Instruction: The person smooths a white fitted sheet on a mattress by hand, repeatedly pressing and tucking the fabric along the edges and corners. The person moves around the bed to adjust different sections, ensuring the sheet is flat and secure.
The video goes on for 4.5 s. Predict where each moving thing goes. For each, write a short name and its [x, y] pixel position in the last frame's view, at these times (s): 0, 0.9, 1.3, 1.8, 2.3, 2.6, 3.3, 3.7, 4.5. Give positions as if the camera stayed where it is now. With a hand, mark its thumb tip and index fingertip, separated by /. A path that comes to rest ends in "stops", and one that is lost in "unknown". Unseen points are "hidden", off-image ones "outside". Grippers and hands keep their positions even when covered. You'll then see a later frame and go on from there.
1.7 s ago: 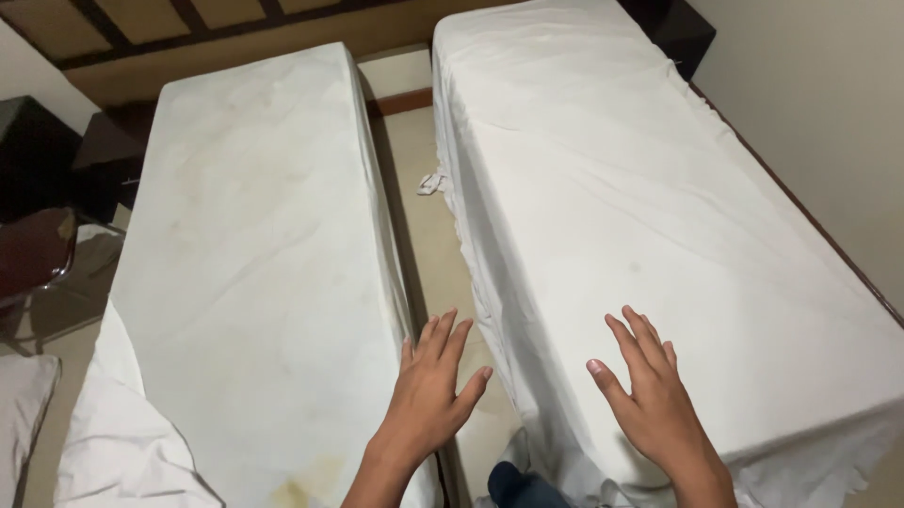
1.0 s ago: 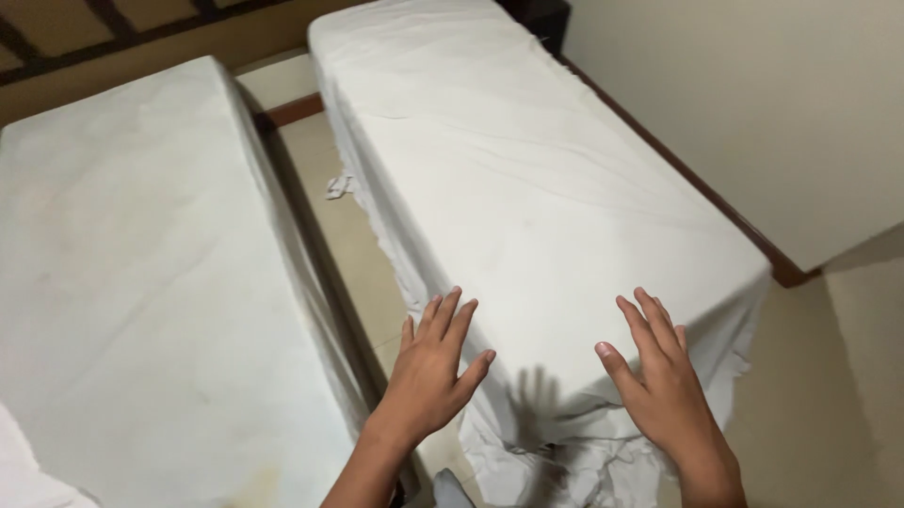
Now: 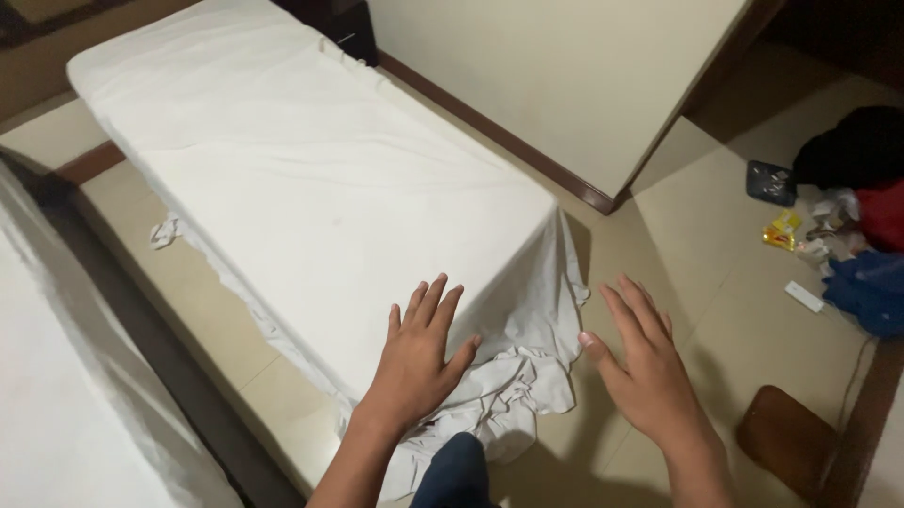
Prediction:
left hand: [474, 341]/[456, 288] [471, 182]/[451, 148] [473, 161]/[451, 130] [556, 133]/[527, 103] [628, 117]/[597, 90] [629, 99]/[598, 72] [583, 27]/[550, 13] [578, 9]/outside outside
right hand: [586, 336]/[604, 288] [543, 159]/[555, 122] [538, 136]/[545, 100] [609, 101]/[608, 68] [681, 87]/[675, 58] [687, 75]/[679, 49] outside outside outside

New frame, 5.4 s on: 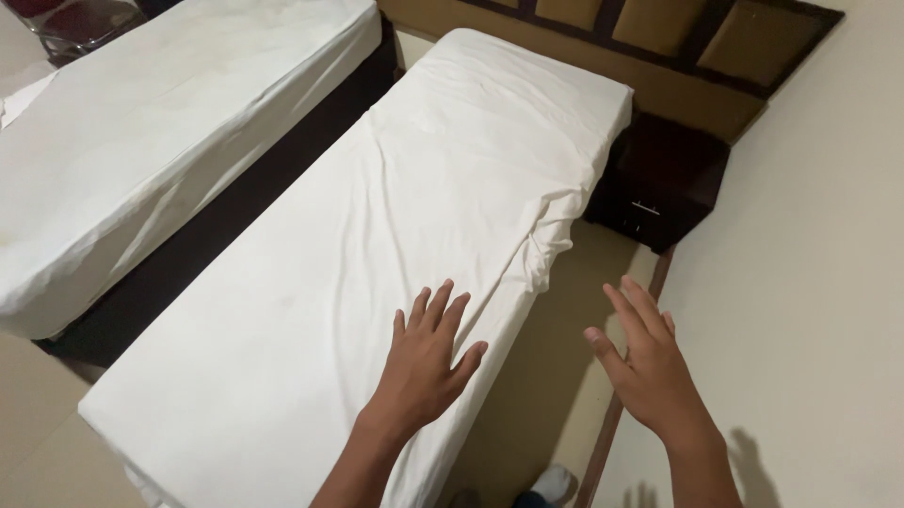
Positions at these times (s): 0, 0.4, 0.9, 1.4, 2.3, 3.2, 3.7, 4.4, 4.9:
white bed sheet: [388, 243] [388, 243] [388, 243] [388, 243] [396, 254] [399, 250] [413, 252] [417, 255] [429, 250]
left hand: [480, 347]/[463, 297] [503, 306]/[479, 264] [519, 282]/[491, 253] [495, 317]/[477, 296] [501, 309]/[485, 288] [506, 291]/[501, 284] [527, 306]/[519, 291] [521, 313]/[515, 306] [503, 346]/[497, 340]
right hand: [591, 333]/[607, 288] [599, 277]/[609, 237] [587, 246]/[586, 214] [544, 290]/[543, 266] [520, 279]/[516, 261] [529, 262]/[527, 259] [549, 281]/[546, 277] [536, 292]/[534, 287] [514, 322]/[511, 319]

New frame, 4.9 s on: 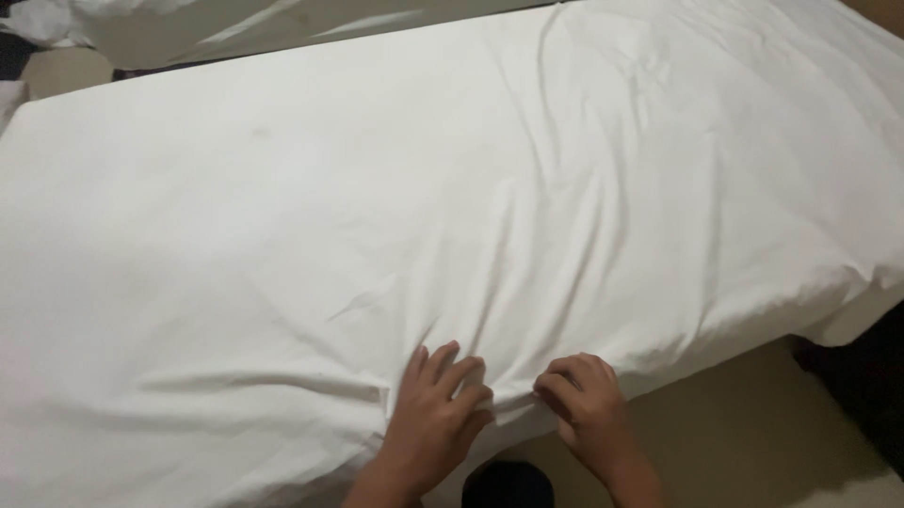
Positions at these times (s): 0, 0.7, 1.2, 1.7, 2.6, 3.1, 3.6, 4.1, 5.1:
white bed sheet: [501, 195] [502, 199] [496, 203] [473, 203] [472, 212] [464, 213] [447, 221] [449, 222] [415, 222]
left hand: [488, 419]/[485, 398] [441, 431]/[426, 384] [365, 449]/[329, 383] [324, 450]/[306, 391] [316, 423]/[300, 372] [313, 434]/[293, 395] [304, 492]/[288, 461] [302, 479]/[284, 472] [262, 503]/[245, 498]
right hand: [546, 394]/[544, 384] [499, 415]/[512, 382] [375, 424]/[388, 352] [371, 417]/[386, 346] [402, 387]/[409, 341] [404, 389]/[413, 343] [390, 471]/[406, 413] [427, 452]/[425, 446] [369, 454]/[361, 446]

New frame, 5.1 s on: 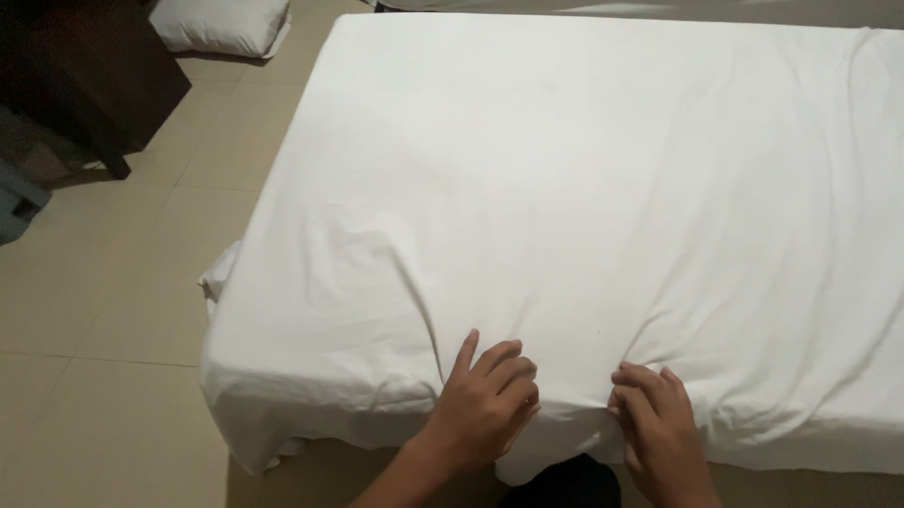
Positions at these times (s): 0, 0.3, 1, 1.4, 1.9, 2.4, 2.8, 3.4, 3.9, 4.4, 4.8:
white bed sheet: [756, 212] [726, 209] [701, 214] [682, 214] [675, 219] [680, 220] [713, 221] [745, 220] [750, 221] [783, 226] [791, 228]
left hand: [536, 408]/[527, 397] [501, 401]/[491, 370] [464, 405]/[455, 380] [429, 390]/[419, 380] [406, 397]/[397, 389] [386, 392]/[383, 385] [450, 406]/[442, 381] [501, 397]/[496, 387] [503, 400]/[496, 388] [565, 416]/[560, 389] [579, 404]/[575, 394]
right hand: [618, 407]/[616, 397] [563, 413]/[579, 373] [535, 404]/[539, 385] [476, 395]/[480, 381] [484, 392]/[485, 383] [470, 399]/[466, 391] [527, 403]/[527, 371] [567, 399]/[567, 392] [563, 404]/[568, 398] [646, 421]/[646, 386] [659, 410]/[669, 404]

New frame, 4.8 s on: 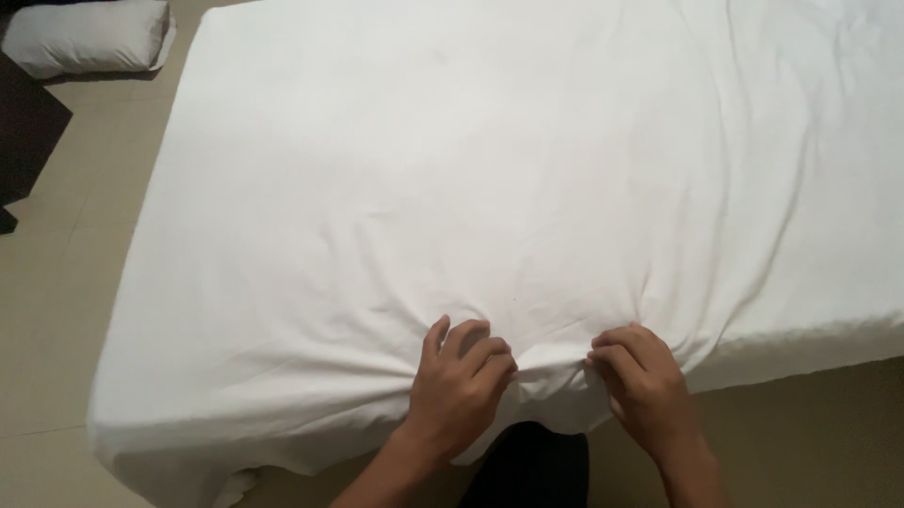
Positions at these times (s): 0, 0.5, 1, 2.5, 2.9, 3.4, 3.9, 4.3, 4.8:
white bed sheet: [678, 158] [672, 153] [672, 135] [663, 120] [670, 122] [687, 127] [699, 135] [705, 135] [708, 137]
left hand: [512, 374]/[506, 365] [525, 384]/[517, 353] [530, 284]/[517, 229] [520, 295]/[504, 235] [521, 295]/[504, 236] [527, 295]/[508, 234] [601, 306]/[594, 254] [624, 387]/[629, 335] [623, 358]/[606, 352]
right hand: [592, 361]/[599, 354] [579, 367]/[590, 347] [557, 272]/[559, 233] [546, 271]/[561, 228] [550, 273]/[564, 232] [578, 281]/[587, 233] [638, 297]/[652, 255] [657, 356]/[668, 331] [684, 349]/[682, 345]

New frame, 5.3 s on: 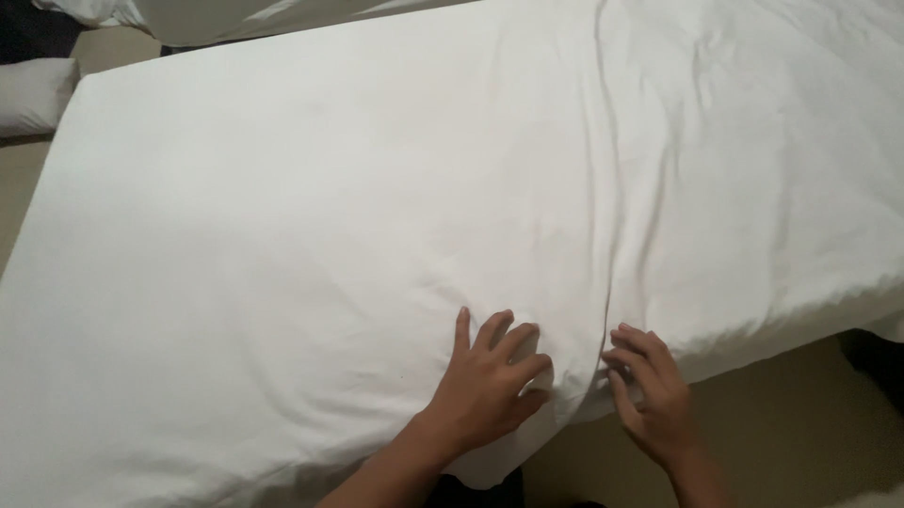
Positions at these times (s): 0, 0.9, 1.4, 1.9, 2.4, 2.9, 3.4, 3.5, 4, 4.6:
white bed sheet: [558, 183] [562, 183] [562, 181] [566, 175] [568, 175] [569, 173] [561, 174] [564, 173] stops
left hand: [542, 402]/[542, 368] [582, 373]/[580, 357] [589, 386]/[587, 369] [621, 365]/[627, 355] [627, 363]/[629, 356] [652, 354]/[656, 350] [659, 358]/[663, 349] [668, 360]/[672, 344] [686, 350]/[687, 341] [699, 341]/[697, 333]
right hand: [609, 374]/[607, 357] [633, 364]/[637, 354] [649, 370]/[652, 359] [670, 355]/[671, 338] [684, 356]/[688, 345] [715, 343]/[718, 320] [720, 351]/[722, 346] [736, 350]/[728, 334] [725, 330]/[729, 319] [739, 336]/[749, 315]

